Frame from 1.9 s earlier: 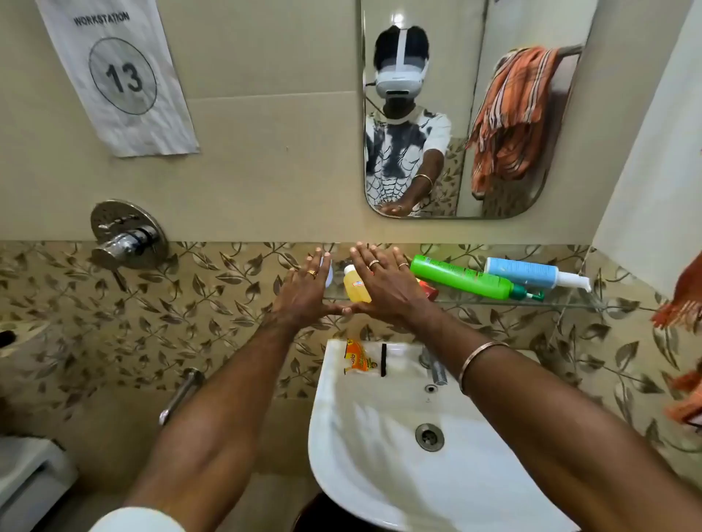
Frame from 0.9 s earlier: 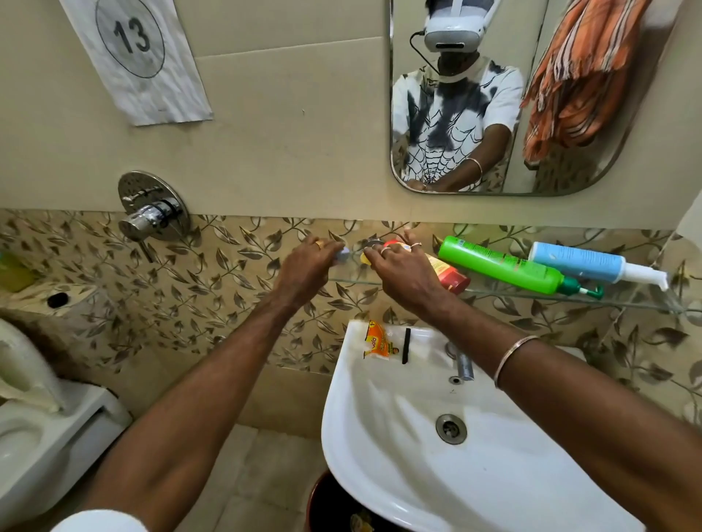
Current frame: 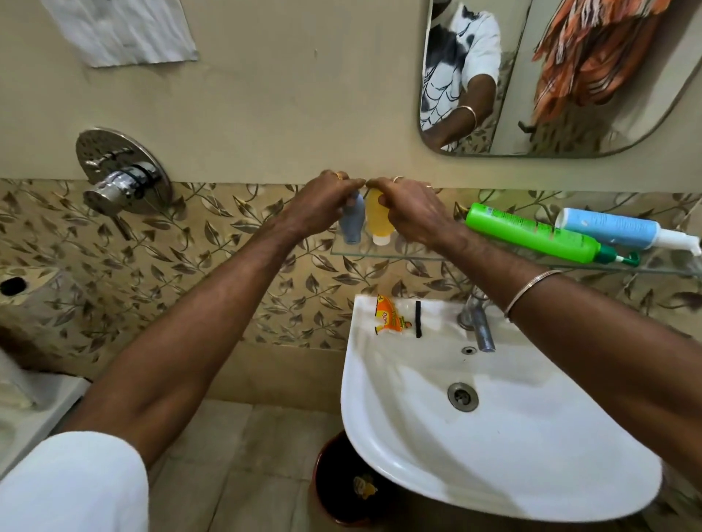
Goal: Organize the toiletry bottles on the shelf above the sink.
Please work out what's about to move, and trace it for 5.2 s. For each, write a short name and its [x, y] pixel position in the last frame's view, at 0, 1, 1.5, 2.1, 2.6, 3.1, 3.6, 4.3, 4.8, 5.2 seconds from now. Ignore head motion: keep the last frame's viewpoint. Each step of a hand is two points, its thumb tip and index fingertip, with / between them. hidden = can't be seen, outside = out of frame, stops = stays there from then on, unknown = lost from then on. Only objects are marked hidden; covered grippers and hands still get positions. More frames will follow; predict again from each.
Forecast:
small blue-grey squeeze bottle: [352, 220] [392, 230] stops
small yellow squeeze bottle: [377, 217] [404, 221] stops
red shampoo bottle: [470, 241] [470, 241] [432, 226] [489, 192] [435, 195] [427, 198] [429, 199] [428, 206] stops
green pump bottle: [537, 235] [537, 235] [537, 235] [529, 235] [532, 237] [533, 206] [500, 188] [486, 190] stops
left hand: [332, 206]/[359, 182] [417, 206]/[406, 128] [494, 278]/[496, 244] [487, 206]/[497, 179] [437, 165]/[451, 137] [432, 166]/[445, 139] [488, 169]/[468, 129] [492, 164]/[480, 139] [492, 165]/[479, 128] [493, 164]/[481, 128]
right hand: [388, 196]/[370, 173] [482, 187]/[473, 168] [609, 227]/[596, 207] [604, 265]/[605, 236] [604, 270]/[607, 237] [607, 203]/[614, 177] [517, 120]/[524, 91] [496, 110]/[500, 90] [612, 138]/[602, 126] [692, 268]/[676, 233]

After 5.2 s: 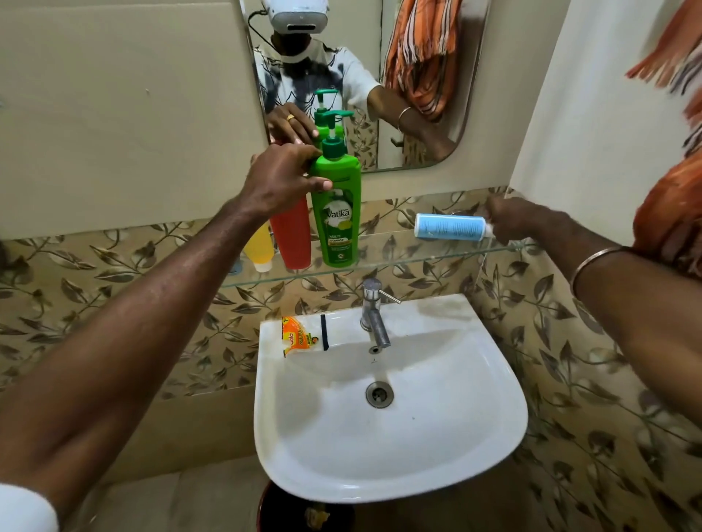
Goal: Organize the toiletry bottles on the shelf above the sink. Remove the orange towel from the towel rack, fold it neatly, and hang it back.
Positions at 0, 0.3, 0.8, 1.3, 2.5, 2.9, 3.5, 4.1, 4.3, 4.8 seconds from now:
light blue pump bottle: [456, 227] [451, 227] [430, 211] [388, 222] [376, 220] stops
orange striped towel: [671, 203] [671, 203] [671, 203] [671, 203] [671, 203] [671, 203] [671, 203] [671, 203] [671, 203] outside
left hand: [333, 183]/[320, 153] [332, 185]/[319, 156] [333, 185]/[321, 157] [333, 184]/[321, 160] [330, 179]/[318, 156] [331, 182]/[318, 152] [316, 182]/[286, 120] [412, 209]/[385, 143] [552, 216]/[498, 153] outside
right hand: [506, 243]/[493, 219] [495, 241]/[486, 228] [448, 180]/[443, 168] [383, 179]/[387, 164] [376, 188]/[363, 162] [378, 194]/[362, 161] [408, 204]/[392, 113] [476, 195]/[462, 117] [632, 161]/[575, 132] unknown

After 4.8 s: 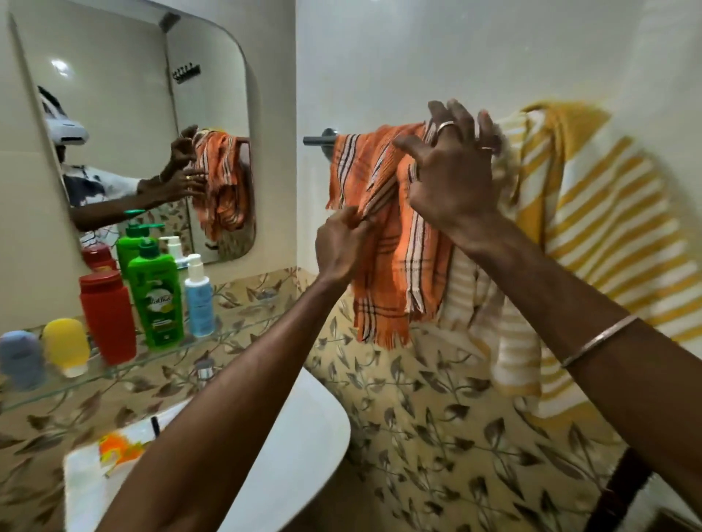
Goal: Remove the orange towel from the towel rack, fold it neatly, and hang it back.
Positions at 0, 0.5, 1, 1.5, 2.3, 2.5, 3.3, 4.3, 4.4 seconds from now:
orange striped towel: [389, 225] [375, 238] [378, 277] [379, 402] outside outside hidden hidden hidden
left hand: [379, 213]/[369, 207] [303, 204]/[312, 208] [242, 233]/[252, 247] [190, 284]/[213, 332] outside outside unknown
right hand: [426, 177]/[400, 141] [411, 140]/[392, 125] [356, 162]/[345, 184] [314, 250]/[303, 280] outside outside outside unknown

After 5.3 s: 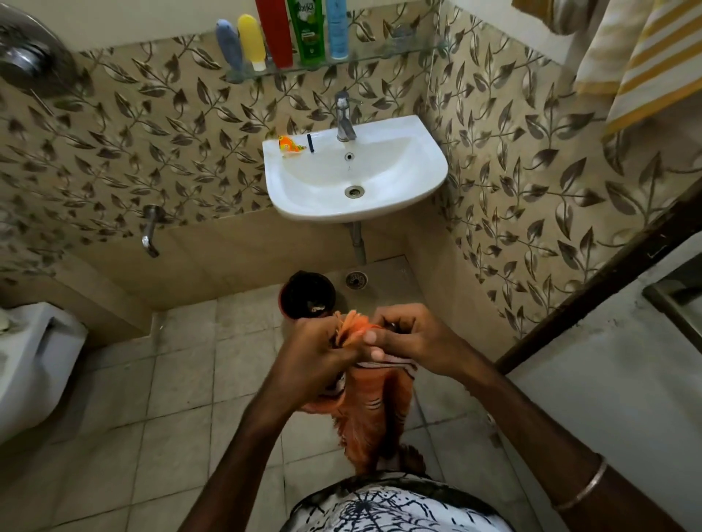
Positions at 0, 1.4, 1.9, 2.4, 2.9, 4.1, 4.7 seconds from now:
orange striped towel: [367, 395] [358, 401] [356, 411] [357, 409] [354, 420] [344, 425] [340, 411]
left hand: [378, 352]/[362, 350] [346, 344]/[347, 337] [346, 378]/[352, 318] [339, 355]/[338, 359] [362, 391]/[361, 328] [368, 373]/[368, 369] [329, 356]/[327, 327]
right hand: [365, 327]/[366, 342] [376, 355]/[382, 367] [363, 351]/[372, 363] [372, 370]/[384, 382] [361, 358]/[362, 365] [369, 362]/[371, 365] [383, 364]/[386, 370]

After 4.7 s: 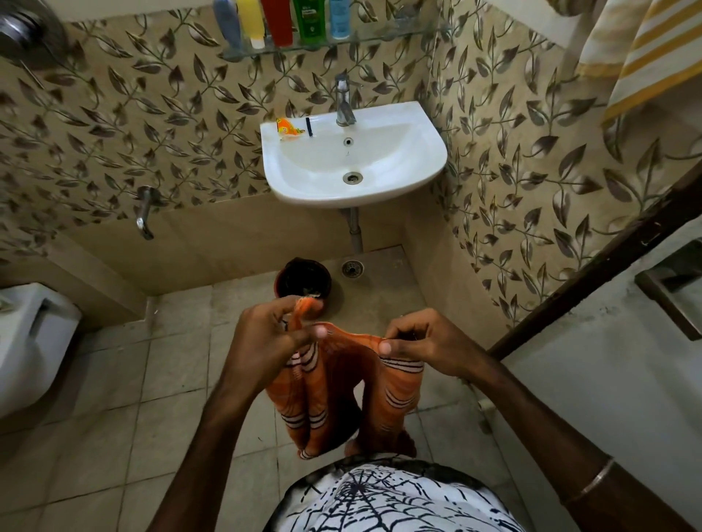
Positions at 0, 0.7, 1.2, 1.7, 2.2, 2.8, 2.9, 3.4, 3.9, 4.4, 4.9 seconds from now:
orange striped towel: [335, 386] [347, 384] [357, 394] [345, 378] [355, 394] [362, 394] [362, 402] [357, 381] [364, 395] [356, 387] [359, 391]
left hand: [325, 333]/[324, 304] [327, 326]/[323, 321] [367, 353]/[370, 340] [319, 326]/[320, 312] [362, 342]/[362, 334] [368, 355]/[367, 304] [381, 362]/[386, 317] [335, 332]/[333, 323] [384, 352]/[381, 335] [348, 339]/[348, 322] [362, 340]/[363, 330]
right hand: [378, 341]/[380, 347] [384, 346]/[394, 355] [369, 340]/[373, 348] [385, 335]/[386, 343] [369, 341]/[370, 348] [373, 337]/[374, 347] [370, 339]/[372, 349] [397, 335]/[397, 344] [376, 336]/[378, 342] [392, 331]/[392, 337] [389, 344]/[390, 348]

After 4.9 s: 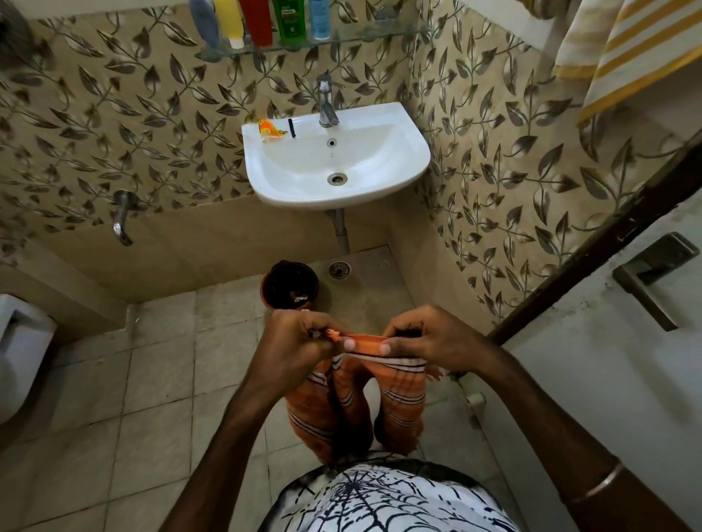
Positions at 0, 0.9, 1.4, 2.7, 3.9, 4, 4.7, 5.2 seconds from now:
orange striped towel: [349, 395] [348, 383] [361, 398] [339, 382] [349, 396] [349, 403] [347, 403] [369, 403]
left hand: [351, 343]/[352, 333] [334, 328]/[333, 325] [382, 354]/[382, 343] [340, 331]/[338, 327] [342, 318]/[344, 326] [348, 320]/[350, 327] [327, 325]/[335, 329] [343, 329]/[356, 326]
right hand: [378, 346]/[379, 349] [396, 334]/[392, 337] [383, 345]/[379, 345] [412, 361]/[387, 347] [358, 361]/[351, 356] [351, 358]/[344, 356] [351, 343]/[347, 335] [350, 341]/[360, 318]

